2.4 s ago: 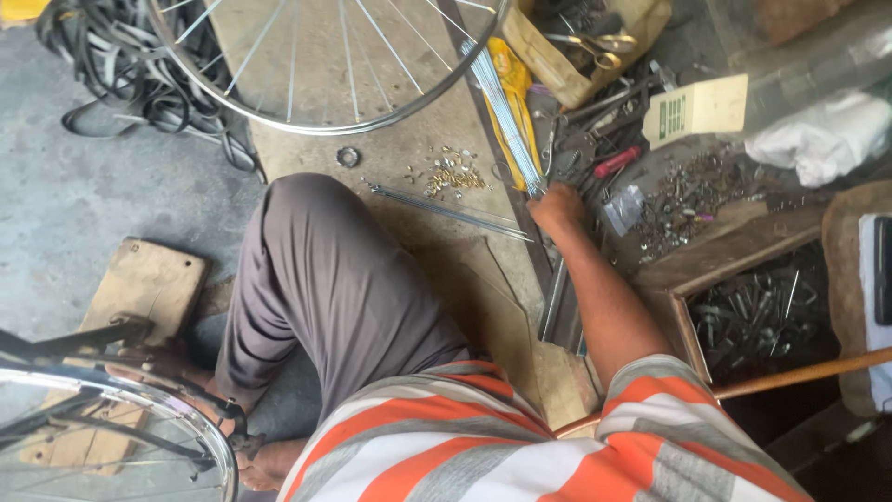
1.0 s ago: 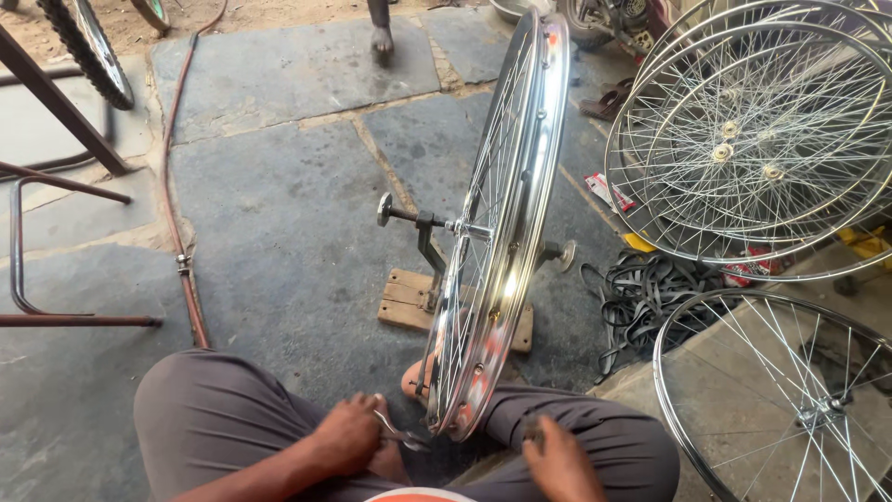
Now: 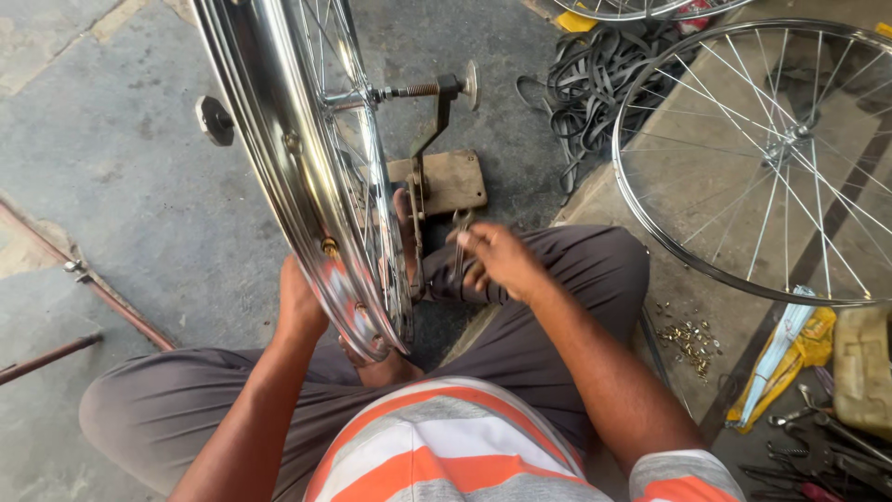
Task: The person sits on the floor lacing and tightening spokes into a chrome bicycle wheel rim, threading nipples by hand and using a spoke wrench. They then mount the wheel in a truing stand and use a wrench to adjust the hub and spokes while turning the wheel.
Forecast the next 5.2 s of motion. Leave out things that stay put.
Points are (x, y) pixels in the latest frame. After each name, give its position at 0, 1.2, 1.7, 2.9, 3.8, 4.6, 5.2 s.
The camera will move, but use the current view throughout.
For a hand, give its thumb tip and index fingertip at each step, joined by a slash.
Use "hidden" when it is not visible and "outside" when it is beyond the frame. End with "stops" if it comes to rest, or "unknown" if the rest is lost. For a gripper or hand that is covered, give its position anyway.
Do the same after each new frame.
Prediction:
chrome spoked bicycle wheel: (318, 139) (286, 147) (300, 146) (313, 143) (320, 142) (326, 139) (331, 131)
flat steel open-end wrench: (459, 248) (532, 214) (415, 156) (384, 123) (381, 118) (411, 166) (400, 113)
left hand: (337, 264)/(339, 268) (327, 176)/(313, 160) (328, 181)/(328, 175) (340, 205)/(350, 205) (349, 195)/(359, 196) (348, 190)/(360, 190) (332, 165)/(343, 168)
right hand: (463, 239)/(454, 245) (504, 157)/(505, 110) (406, 163)/(413, 170) (383, 135)/(386, 139) (377, 130)/(377, 145) (421, 187)/(417, 164) (402, 123)/(398, 76)

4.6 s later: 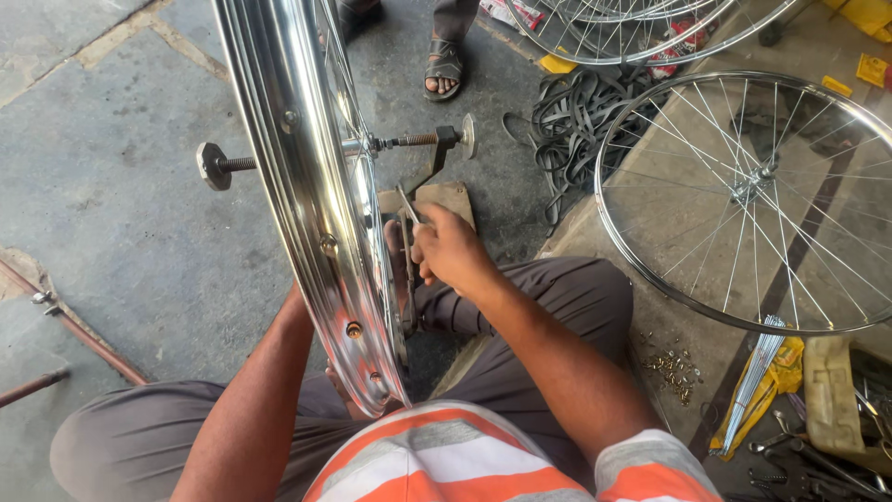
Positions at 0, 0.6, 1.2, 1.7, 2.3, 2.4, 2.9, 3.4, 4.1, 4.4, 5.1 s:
flat steel open-end wrench: (410, 209) (401, 159) (401, 140) (396, 139) (399, 128) (396, 136) (412, 202) (417, 197) (391, 170) (388, 166) (387, 161)
left hand: (345, 229)/(357, 228) (332, 207)/(342, 208) (327, 210)/(341, 211) (328, 209)/(341, 212) (325, 210)/(338, 211) (330, 211)/(341, 212) (327, 212)/(341, 215) (348, 226)/(354, 215) (320, 209)/(341, 210) (329, 202)/(342, 204) (327, 203)/(341, 204)
right hand: (420, 230)/(415, 207) (403, 170)/(400, 125) (404, 152)/(402, 114) (402, 163)/(398, 127) (401, 150)/(397, 121) (395, 155)/(397, 136) (409, 214)/(416, 215) (420, 211)/(415, 200) (385, 179)/(381, 164) stops

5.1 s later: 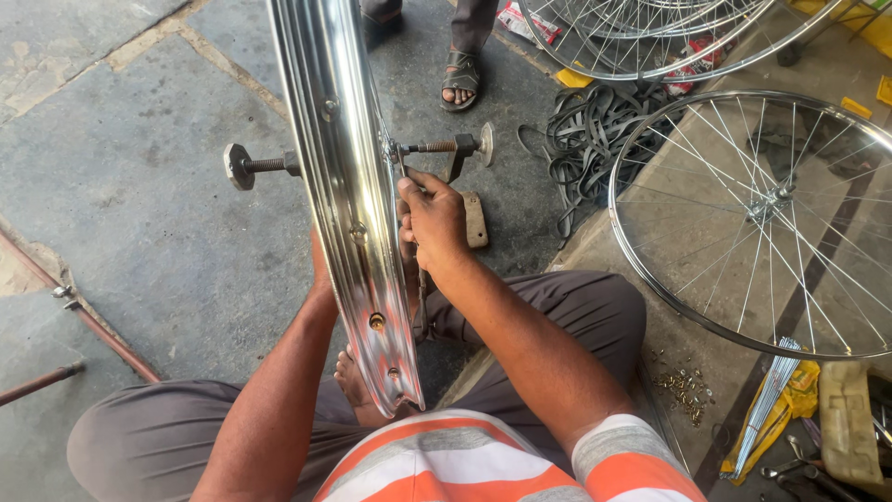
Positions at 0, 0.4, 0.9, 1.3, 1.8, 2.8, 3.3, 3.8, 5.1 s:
chrome spoked bicycle wheel: (348, 174) (355, 174) (403, 152) (406, 147) (401, 148) (326, 173) hidden hidden (411, 151)
flat steel open-end wrench: (404, 170) (450, 166) hidden hidden hidden (447, 178) (678, 319) (698, 351) (698, 351)
metal pliers with curved handles: hidden hidden (335, 196) (330, 252) outside hidden hidden hidden hidden
left hand: (343, 209)/(357, 210) (342, 203)/(356, 205) (348, 196)/(347, 194) (347, 244)/(362, 253) outside (314, 169)/(308, 163) unknown
right hand: (403, 184)/(401, 176) (425, 180)/(428, 161) (426, 124)/(410, 138) (436, 121)/(413, 132) (427, 136)/(402, 143) (439, 187)/(448, 163) (691, 328)/(685, 311) (656, 306)/(653, 297) (376, 33)/(353, 16)

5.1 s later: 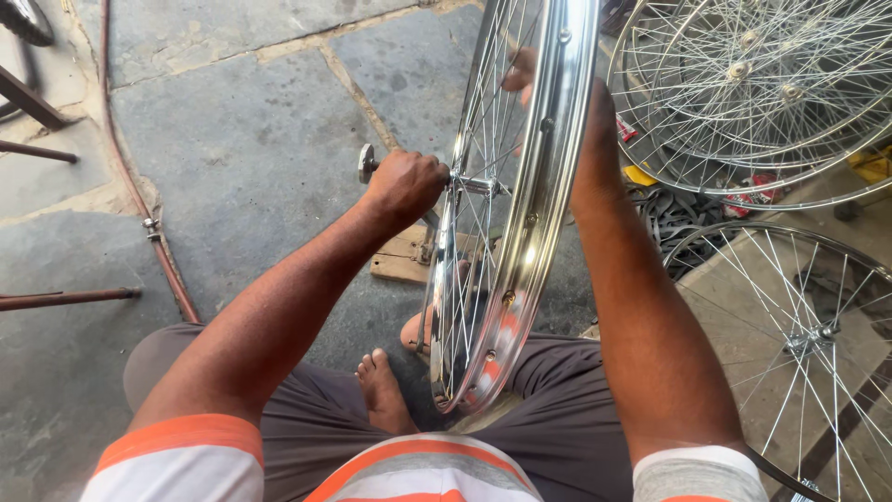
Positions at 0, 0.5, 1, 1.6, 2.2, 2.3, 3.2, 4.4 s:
chrome spoked bicycle wheel: (505, 192) (505, 187) (484, 200) (441, 197) (453, 207) (464, 205) (505, 180) (463, 192)
left hand: (434, 175)/(430, 183) (439, 173)/(433, 179) (438, 182)/(430, 180) (415, 188)/(413, 186) (422, 183)/(419, 187) (428, 188)/(424, 184) (394, 141)/(390, 136) (437, 176)/(425, 182)
right hand: (538, 92)/(517, 74) (452, 338)/(447, 310) (549, 233)/(554, 218) (559, 181)/(557, 202) (557, 184)/(555, 195) (558, 188)/(554, 197) (567, 180)/(576, 171) (482, 330)/(472, 318)

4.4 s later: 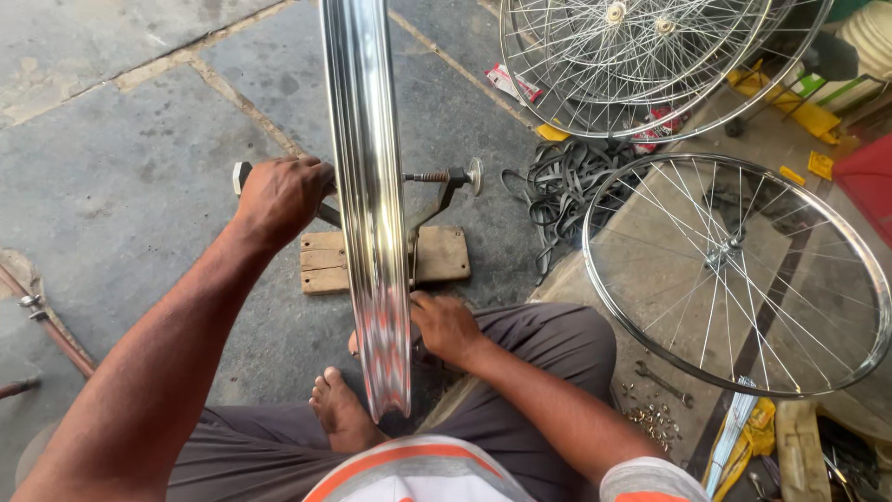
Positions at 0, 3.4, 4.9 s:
chrome spoked bicycle wheel: (367, 188) (334, 206) (333, 213)
flat steel open-end wrench: (663, 383) (611, 288) (394, 200)
left hand: (331, 179)/(321, 188) (323, 193)/(313, 185) (314, 188)/(311, 182)
right hand: (423, 321)/(411, 312) (612, 303)/(609, 296) (391, 208)/(393, 191)

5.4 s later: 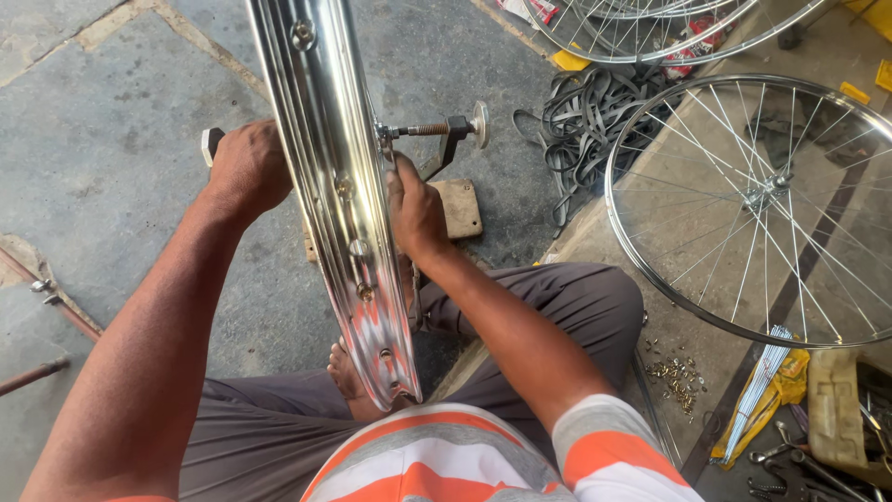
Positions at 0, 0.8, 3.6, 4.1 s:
chrome spoked bicycle wheel: (337, 167) (418, 128) hidden hidden
left hand: (302, 139)/(302, 147) (319, 149)/(314, 122) unknown
right hand: (392, 171)/(391, 155) (405, 168)/(405, 164) (787, 486)/(808, 480) outside

